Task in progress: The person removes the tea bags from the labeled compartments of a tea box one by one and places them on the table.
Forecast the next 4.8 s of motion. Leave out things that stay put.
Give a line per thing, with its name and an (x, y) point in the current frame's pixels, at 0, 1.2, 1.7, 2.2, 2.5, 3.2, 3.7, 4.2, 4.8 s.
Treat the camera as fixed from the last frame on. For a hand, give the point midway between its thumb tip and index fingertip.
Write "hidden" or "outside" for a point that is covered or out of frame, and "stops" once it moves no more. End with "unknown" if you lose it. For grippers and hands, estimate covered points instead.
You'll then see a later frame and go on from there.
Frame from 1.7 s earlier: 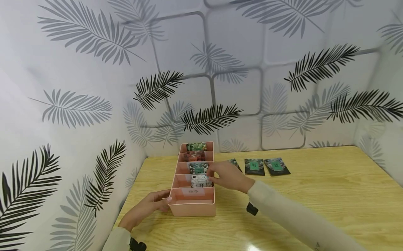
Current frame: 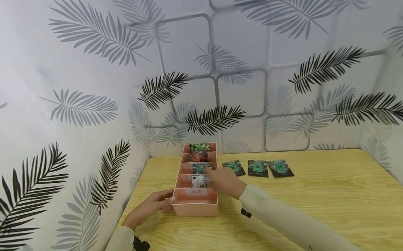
white tea bag: (201, 181) (197, 182) (203, 172) (213, 172) (221, 170) (241, 167) (260, 166) (276, 165) (294, 163)
right hand: (207, 173) (205, 172) (212, 162) (221, 161) (228, 159) (247, 157) (264, 155) (279, 155) (296, 153)

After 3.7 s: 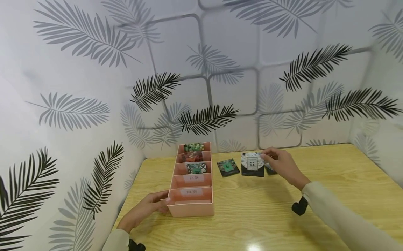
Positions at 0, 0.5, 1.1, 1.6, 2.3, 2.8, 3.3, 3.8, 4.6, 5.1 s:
white tea bag: (253, 164) (268, 163) (286, 160) (295, 161) (298, 163) (296, 166) stops
right hand: (257, 153) (272, 152) (289, 150) (296, 151) (297, 152) (297, 155) (294, 149) (278, 146) (251, 145) (233, 148)

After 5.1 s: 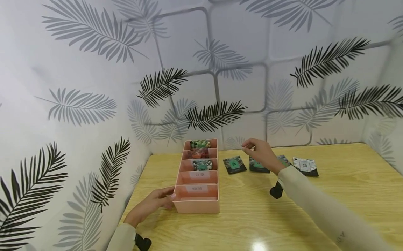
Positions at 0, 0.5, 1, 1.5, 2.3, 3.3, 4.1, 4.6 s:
teal floral tea bag: (203, 166) (203, 166) (203, 166) (201, 165) (199, 166) (202, 159) (218, 156) (230, 160)
right hand: (240, 146) (222, 151) (210, 159) (210, 160) (207, 162) (210, 149) (227, 147) (237, 152)

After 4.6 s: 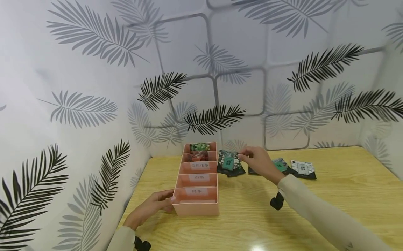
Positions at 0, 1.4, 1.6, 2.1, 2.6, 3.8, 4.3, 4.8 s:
teal floral tea bag: (229, 162) (236, 185) (237, 186) (237, 187) (236, 189) stops
right hand: (236, 154) (242, 173) (242, 173) (241, 174) (241, 176) (233, 163) (222, 157) (210, 154)

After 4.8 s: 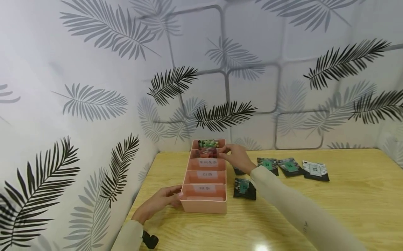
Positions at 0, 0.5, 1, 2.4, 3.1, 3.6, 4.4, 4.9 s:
red tea bag: (208, 153) (206, 153) (206, 153) (210, 148) (233, 154) (252, 163) (273, 181) (277, 190)
right hand: (219, 151) (214, 150) (212, 150) (218, 139) (240, 144) (257, 152) (277, 167) (280, 175)

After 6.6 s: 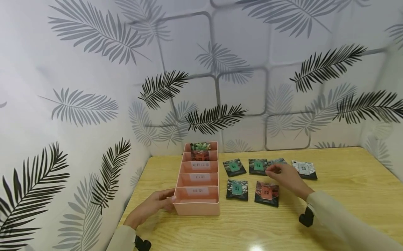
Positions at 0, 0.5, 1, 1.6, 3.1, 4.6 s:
red tea bag: (200, 155) (200, 155) (200, 155) (200, 155) (200, 156) (223, 152)
right hand: (261, 168) (244, 161) (231, 155) (215, 150) (205, 152) (229, 145)

